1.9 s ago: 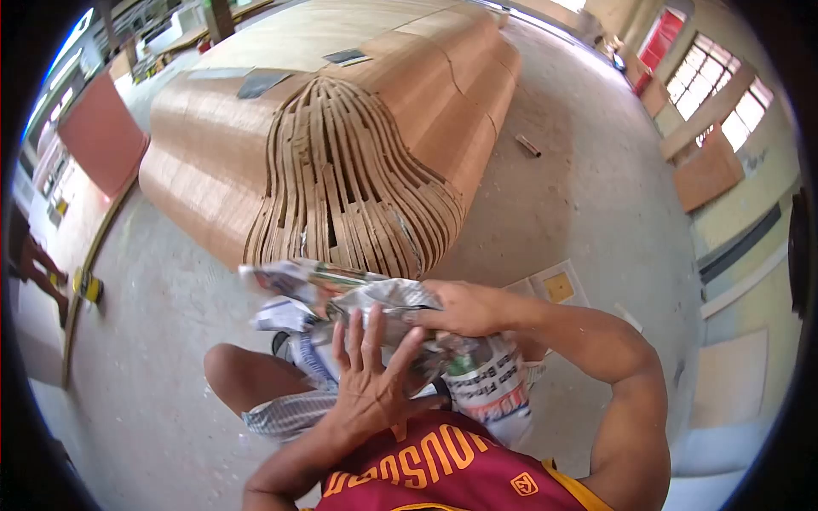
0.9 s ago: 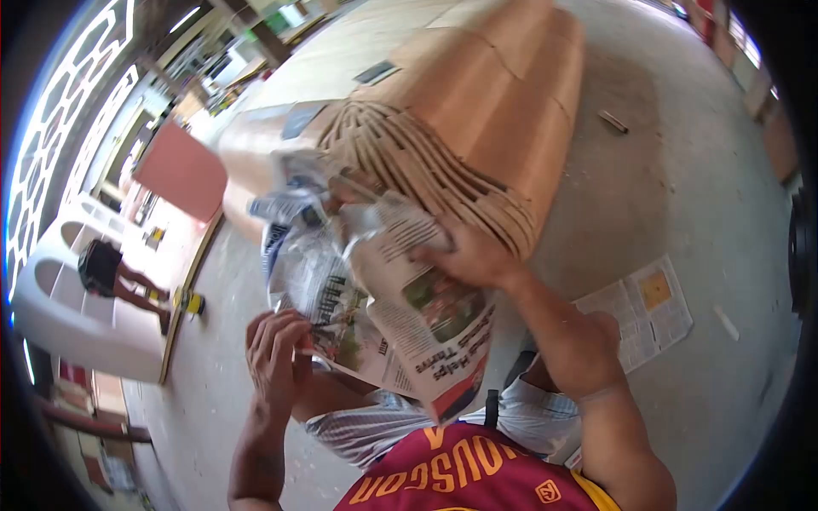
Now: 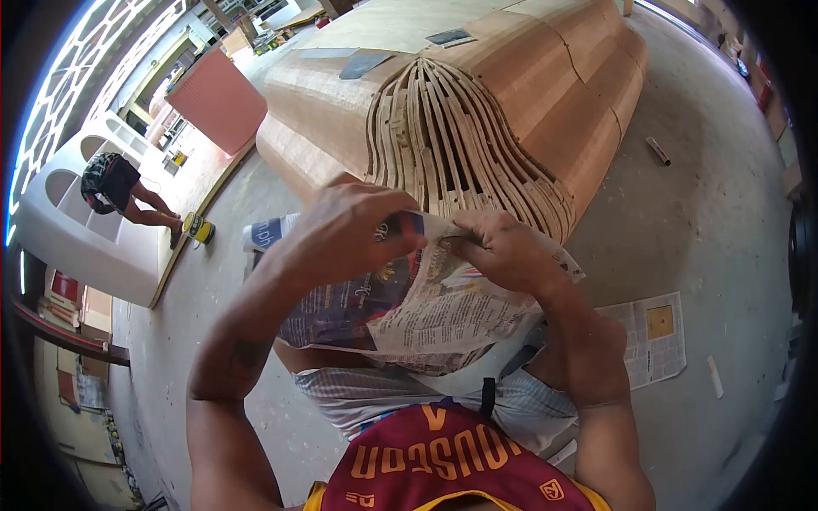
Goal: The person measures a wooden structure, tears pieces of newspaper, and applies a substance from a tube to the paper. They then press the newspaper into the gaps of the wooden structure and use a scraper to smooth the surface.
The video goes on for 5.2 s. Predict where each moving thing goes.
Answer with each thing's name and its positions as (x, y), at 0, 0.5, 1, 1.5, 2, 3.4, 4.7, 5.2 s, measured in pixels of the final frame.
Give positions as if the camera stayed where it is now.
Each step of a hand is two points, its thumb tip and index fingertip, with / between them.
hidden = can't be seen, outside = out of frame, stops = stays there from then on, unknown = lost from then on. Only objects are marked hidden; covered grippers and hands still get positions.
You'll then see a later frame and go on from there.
newspaper sheet with colour photos: (409, 296) (432, 299) (413, 280) (435, 276) (445, 269) (420, 253) (462, 234) (450, 224)
left hand: (419, 226)/(408, 215) (432, 219)/(428, 236) (317, 186)/(309, 197) (313, 270)/(313, 265) (327, 283)/(336, 272) (296, 256)/(314, 256) (286, 220)/(302, 224) (309, 229)/(324, 226)
right hand: (447, 247)/(450, 237) (448, 245)/(452, 228) (540, 213)/(540, 208) (568, 205)/(568, 201) (585, 192)/(579, 194) (546, 232)/(545, 210) (647, 178)/(643, 168) (661, 217)/(621, 186)

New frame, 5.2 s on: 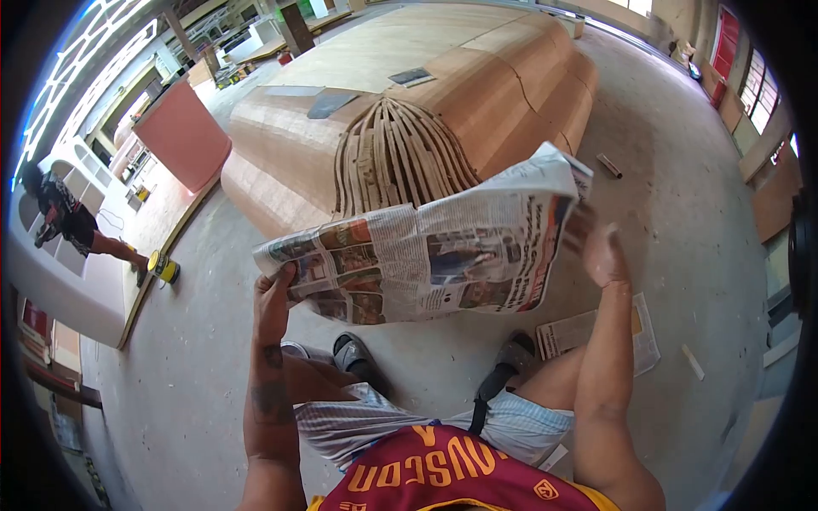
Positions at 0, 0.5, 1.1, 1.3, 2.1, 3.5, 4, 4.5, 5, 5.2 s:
newspaper sheet with colour photos: (422, 253) (413, 267) (417, 274) (415, 274) (329, 274) (375, 367) (411, 329) (443, 335) (418, 354) (380, 348)
newspaper piece with bold headline: hidden hidden hidden hidden (522, 234) (618, 318) stops
left hand: (288, 265)/(301, 261) (291, 286)/(301, 283) (274, 255)/(288, 275) (266, 257)/(280, 263) (262, 280)/(276, 281) (328, 377)/(321, 342) (396, 363)/(396, 319) (388, 338)/(408, 333) (430, 359)/(415, 326) (377, 340)/(382, 326)
right hand: (612, 225)/(574, 204) (561, 202)/(550, 198) (580, 204)/(573, 204) (594, 202)/(586, 202) (583, 221)/(585, 204) (419, 360)/(413, 328) (438, 361)/(433, 335) (493, 318)/(494, 308) (421, 362)/(420, 335) (407, 373)/(418, 322)

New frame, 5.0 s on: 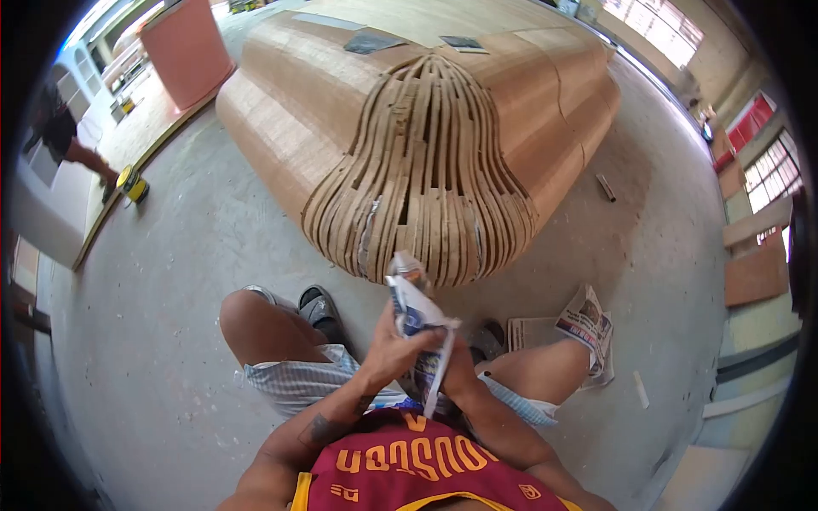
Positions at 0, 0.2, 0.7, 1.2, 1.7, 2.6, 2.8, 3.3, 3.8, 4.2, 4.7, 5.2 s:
newspaper sheet with colour photos: (419, 326) (380, 313) (343, 322) (347, 329) (373, 337) (418, 366) (423, 334) (424, 379) (441, 339) (451, 410) (461, 370) (452, 412)
left hand: (437, 334)/(421, 296) (378, 304)/(385, 289) (341, 295)/(351, 280) (337, 290)/(345, 252) (334, 251)/(343, 288) (407, 372)/(411, 357) (414, 329)/(405, 364) (396, 379)/(420, 361) (418, 362)/(394, 355) (416, 383)/(447, 377) (454, 389)/(424, 395) (424, 403)/(399, 379)
right hand: (420, 335)/(419, 306) (411, 346)/(426, 292) (365, 377)/(358, 344) (368, 376)/(359, 368) (384, 363)/(369, 345) (426, 399)/(426, 364) (444, 347)/(456, 314) (431, 392)/(428, 365) (485, 335)/(488, 319) (468, 409)/(469, 404) (493, 365)/(486, 340) (487, 435)/(461, 454)

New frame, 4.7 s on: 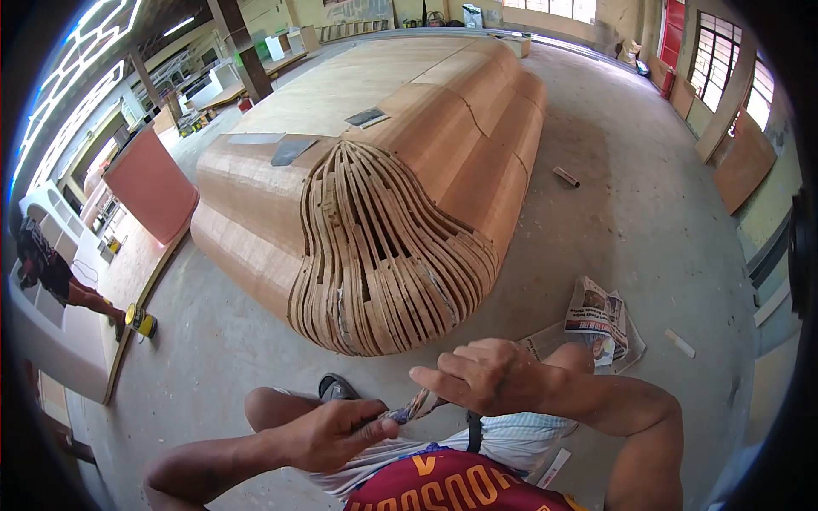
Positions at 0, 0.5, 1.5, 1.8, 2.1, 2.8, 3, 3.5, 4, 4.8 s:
newspaper sheet with colour photos: (412, 409) (414, 444) (417, 416) (444, 448) (448, 288) (448, 191) (445, 195) (445, 203) (448, 211) (461, 225)
left hand: (398, 425)/(390, 436) (382, 441)/(350, 424) (402, 432)/(399, 405) (419, 421)/(432, 422) (422, 293)/(421, 271) (418, 176)/(424, 169) (418, 171)/(422, 168) (424, 176)/(426, 176) (437, 200)/(447, 190) (453, 214)/(454, 211)
right hand: (444, 398)/(430, 378) (456, 458)/(450, 480) (448, 427)/(441, 407) (463, 429)/(420, 462) (480, 306)/(475, 290) (473, 211)/(469, 202) (468, 214)/(465, 208) (468, 226)/(465, 220) (473, 221)/(467, 216) (480, 234)/(475, 227)

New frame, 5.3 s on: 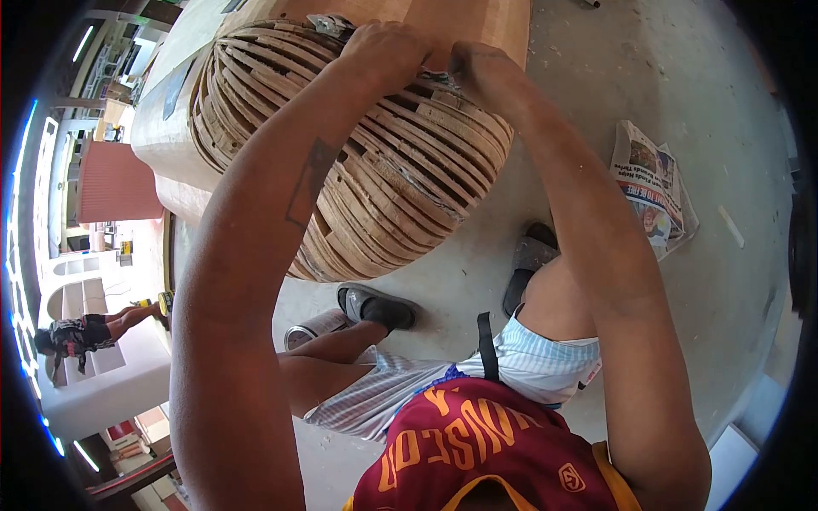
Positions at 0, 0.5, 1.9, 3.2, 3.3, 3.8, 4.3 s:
right hand: (457, 69)/(461, 65) (457, 77)/(467, 75) (470, 39)/(461, 31) (466, 75)/(461, 73) (465, 75)/(462, 72) (461, 78)/(468, 71) (472, 87)/(462, 74)

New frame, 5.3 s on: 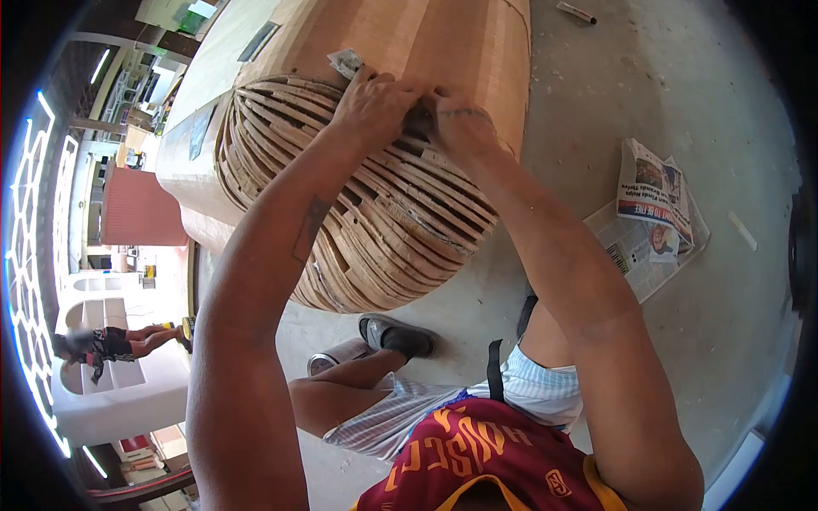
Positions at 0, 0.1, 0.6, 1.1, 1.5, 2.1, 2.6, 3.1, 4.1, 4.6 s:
newspaper sheet with colour photos: (415, 118) (416, 118) (415, 116) (393, 110) (385, 101) (385, 103) (390, 108) (395, 115) (404, 118) (386, 108)
left hand: (396, 109)/(414, 96) (396, 113)/(416, 98) (403, 107)/(418, 98) (367, 90)/(378, 67) (362, 97)/(362, 86) (364, 95)/(365, 87) (373, 106)/(378, 98) (376, 96)/(381, 89) (382, 107)/(385, 100) (364, 101)/(368, 79)
right hand: (422, 115)/(420, 95) (422, 118)/(424, 99) (416, 120)/(424, 106) (447, 83)/(445, 82) (399, 116)/(399, 96) (413, 101)/(397, 92) (397, 104)/(401, 99) (411, 111)/(402, 98) (419, 87)/(417, 81) (410, 86)/(409, 78)

